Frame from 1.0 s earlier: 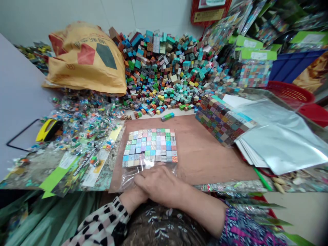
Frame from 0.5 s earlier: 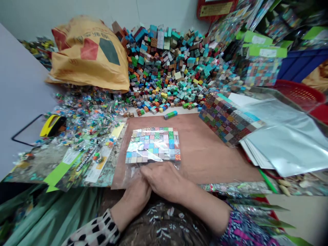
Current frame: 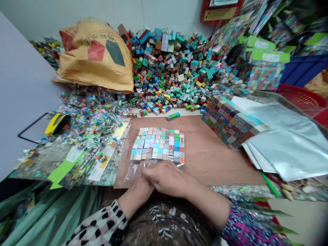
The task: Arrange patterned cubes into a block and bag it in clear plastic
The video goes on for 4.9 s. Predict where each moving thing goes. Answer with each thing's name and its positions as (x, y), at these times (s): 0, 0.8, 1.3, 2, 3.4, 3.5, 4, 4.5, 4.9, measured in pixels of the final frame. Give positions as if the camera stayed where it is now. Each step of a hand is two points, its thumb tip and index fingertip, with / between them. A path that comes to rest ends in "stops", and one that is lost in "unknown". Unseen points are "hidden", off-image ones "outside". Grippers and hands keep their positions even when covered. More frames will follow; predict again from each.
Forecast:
block of patterned cubes in clear plastic bag: (158, 146) (161, 147) (161, 146) (160, 143) (158, 140) (158, 140) (155, 143) stops
left hand: (159, 169)/(159, 165) (139, 174)/(138, 179) (136, 176)/(134, 183) (142, 173)/(139, 182) (144, 181)/(139, 191) (143, 181)/(138, 191) (138, 173)/(137, 184) (146, 179)/(144, 187) (143, 177)/(143, 188)
right hand: (151, 178)/(148, 182) (155, 192)/(146, 188) (140, 172)/(133, 170) (139, 163)/(142, 172) (140, 159)/(137, 166) (140, 159)/(137, 164) (147, 172)/(140, 159) (149, 165)/(146, 160) (155, 179)/(145, 172)

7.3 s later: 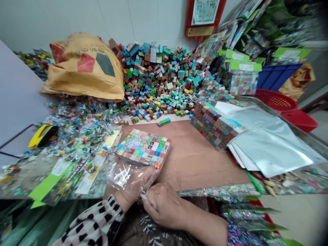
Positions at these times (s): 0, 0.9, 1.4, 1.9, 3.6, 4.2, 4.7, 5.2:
block of patterned cubes in clear plastic bag: (142, 150) (151, 150) (146, 139) (149, 148) (141, 153) (140, 154) (195, 133) (206, 126)
left hand: (155, 171)/(152, 181) (119, 192)/(118, 191) (75, 106)/(94, 104) (93, 116)/(96, 127) unknown
right hand: (145, 200)/(151, 208) (180, 179)/(183, 190) (180, 105)/(192, 116) (181, 99)/(194, 112) (167, 155)/(164, 157) (170, 166)/(163, 164) (238, 142)/(224, 144) (223, 181)/(235, 170)

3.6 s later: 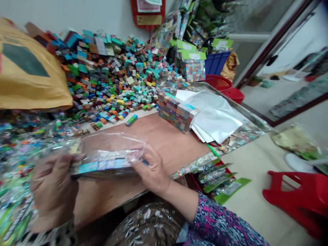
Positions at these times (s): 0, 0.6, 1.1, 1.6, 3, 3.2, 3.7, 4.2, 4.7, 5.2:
block of patterned cubes in clear plastic bag: (107, 164) (104, 166) (160, 126) (170, 117) stops
right hand: (130, 159)/(128, 161) (136, 168)/(131, 167) (190, 126)/(181, 130) (188, 162)/(194, 150) (194, 208)/(187, 207) (196, 211)/(190, 209) (196, 210)/(190, 210) unknown

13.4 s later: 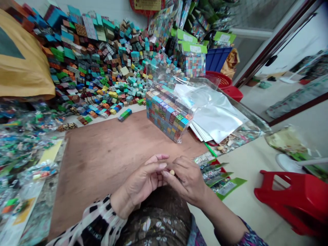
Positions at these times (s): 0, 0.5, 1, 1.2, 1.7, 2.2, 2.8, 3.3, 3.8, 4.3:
peanut in shell: (172, 173) (171, 173) (170, 175) (172, 174) (169, 168) (170, 166) (171, 165) (169, 165) (171, 163) (171, 165)
left hand: (168, 167)/(167, 158) (173, 174)/(167, 160) (171, 174)/(167, 161) (172, 172)/(170, 162) (170, 167)/(167, 164) (169, 165)/(170, 165) (169, 162)/(170, 163) (166, 160)/(166, 166) (163, 156)/(165, 161) (172, 166)/(173, 170)
right hand: (166, 172)/(165, 174) (166, 174)/(165, 174) (167, 175)/(168, 180) (168, 173)/(170, 180) (171, 169)/(165, 168) (175, 167)/(167, 165) (175, 163)/(173, 162) (175, 163)/(173, 161) (176, 160)/(176, 158) (174, 162)/(173, 160)

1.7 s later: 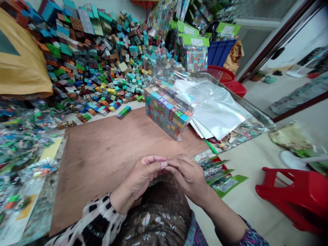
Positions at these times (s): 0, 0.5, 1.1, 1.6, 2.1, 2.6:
left hand: (169, 165)/(166, 161) (168, 162)/(169, 162) (167, 160)/(168, 161) (165, 158)/(165, 164) (161, 153)/(164, 158) (170, 163)/(171, 167)
right hand: (170, 167)/(164, 166) (174, 165)/(165, 163) (174, 161)/(172, 160) (173, 160)/(172, 159) (175, 158)/(175, 156) (173, 160)/(172, 157)

